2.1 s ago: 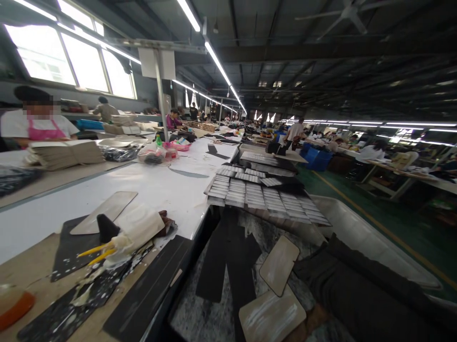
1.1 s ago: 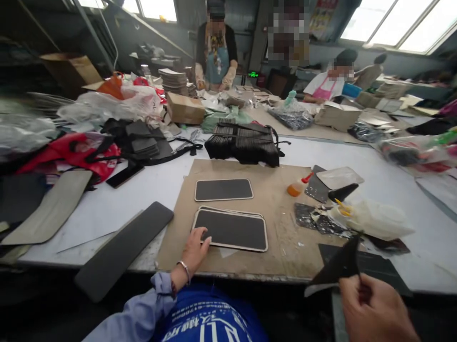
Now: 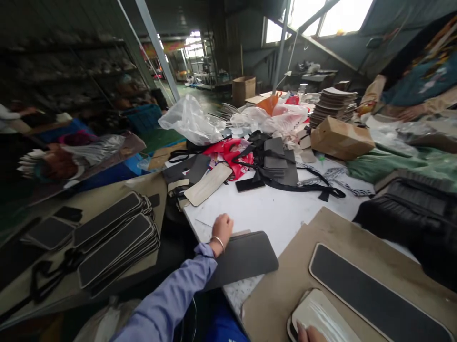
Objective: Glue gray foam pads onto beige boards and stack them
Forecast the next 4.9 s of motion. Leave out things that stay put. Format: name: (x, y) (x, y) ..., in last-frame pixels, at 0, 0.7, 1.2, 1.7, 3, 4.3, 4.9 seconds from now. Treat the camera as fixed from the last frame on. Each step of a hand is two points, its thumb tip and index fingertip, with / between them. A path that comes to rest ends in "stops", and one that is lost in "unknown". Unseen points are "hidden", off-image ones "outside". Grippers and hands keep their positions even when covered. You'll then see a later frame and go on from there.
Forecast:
gray foam pad: (236, 259) (236, 259) (233, 252) (273, 297) outside outside outside
left hand: (230, 223)/(229, 226) (201, 215)/(196, 213) (209, 253)/(198, 237) (237, 281)/(234, 282) (319, 306)/(309, 308) (314, 304)/(307, 306) (315, 306)/(307, 306)

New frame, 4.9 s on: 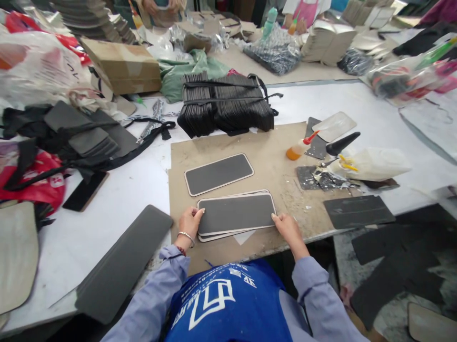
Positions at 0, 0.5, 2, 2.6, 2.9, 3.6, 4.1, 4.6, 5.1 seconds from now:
glue-coated beige board: (236, 215) (236, 215) (236, 215) (236, 215) (236, 219) (235, 223) (229, 215) (219, 177) (219, 175)
gray foam pad: (236, 214) (239, 213) (240, 212) (236, 214) (235, 218) (235, 222) (229, 215) (219, 176) (219, 174)
left hand: (203, 210)/(200, 216) (203, 210)/(200, 216) (210, 210)/(205, 197) (204, 218)/(198, 206) (203, 217)/(204, 217) (201, 219)/(202, 218) (193, 211)/(195, 210) (184, 175)/(185, 177) (197, 178)/(194, 171)
right hand: (274, 215)/(276, 225) (273, 215)/(276, 226) (278, 206)/(275, 205) (273, 209)/(271, 207) (268, 206)/(268, 208) (269, 211)/(270, 216) (264, 202)/(262, 203) (246, 168)/(252, 174) (244, 164)/(247, 165)

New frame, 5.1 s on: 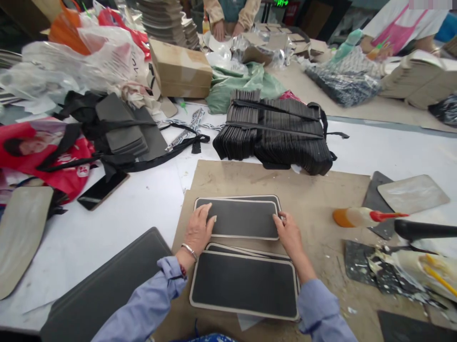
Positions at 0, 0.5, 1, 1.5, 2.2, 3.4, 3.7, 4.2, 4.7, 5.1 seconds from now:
gray foam pad: (107, 293) (107, 293) (107, 293) (107, 293) (107, 293) (107, 293) (107, 293) (107, 293) (107, 293) (119, 287)
left hand: (213, 216)/(212, 205) (240, 237)/(246, 220) (255, 233)/(255, 212) (206, 222)/(199, 209) (197, 221)/(195, 224) unknown
right hand: (275, 215)/(276, 213) (278, 215)/(277, 211) (257, 209)/(263, 195) (257, 210)/(262, 194) (257, 209)/(262, 195) (256, 209)/(262, 196) (256, 209)/(262, 195) (256, 209)/(263, 196) (267, 211)/(269, 205) (166, 269)/(168, 265)

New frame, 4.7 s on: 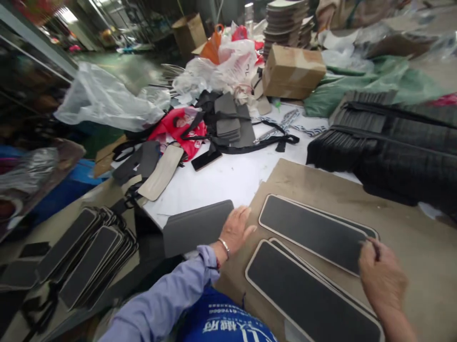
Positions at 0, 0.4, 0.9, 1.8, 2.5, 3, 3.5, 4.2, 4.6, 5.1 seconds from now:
gray foam pad: (199, 229) (198, 230) (191, 234) (144, 195) (154, 175) (138, 168) (227, 233) (305, 299) stops
glue-coated beige board: (161, 172) (161, 172) (161, 172) (161, 172) (159, 177) (139, 170) (226, 232) (302, 298) stops
left hand: (253, 227)/(252, 210) (205, 245)/(209, 232) (202, 247)/(207, 238) (120, 209)/(129, 210) (136, 187)/(138, 192) unknown
right hand: (362, 242)/(362, 237) (238, 236)/(237, 235) (224, 220)/(227, 226) (165, 165)/(172, 168) (173, 150)/(176, 150) (164, 154)/(164, 153) (290, 261)/(292, 265) outside outside outside

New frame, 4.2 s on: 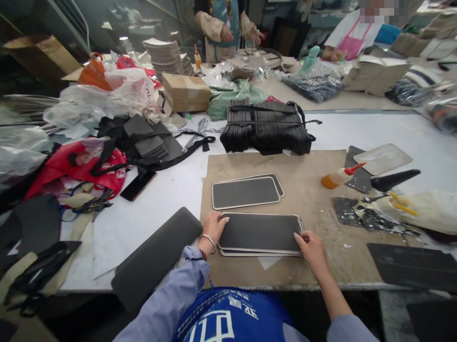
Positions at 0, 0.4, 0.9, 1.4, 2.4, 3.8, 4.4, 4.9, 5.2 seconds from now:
left hand: (227, 218)/(224, 221) (226, 220)/(223, 225) (225, 218)/(223, 225) (219, 223)/(220, 229) (221, 227)/(218, 229) (223, 229)/(220, 234) (224, 229)/(220, 234) (222, 228)/(217, 230) (249, 234)/(247, 220)

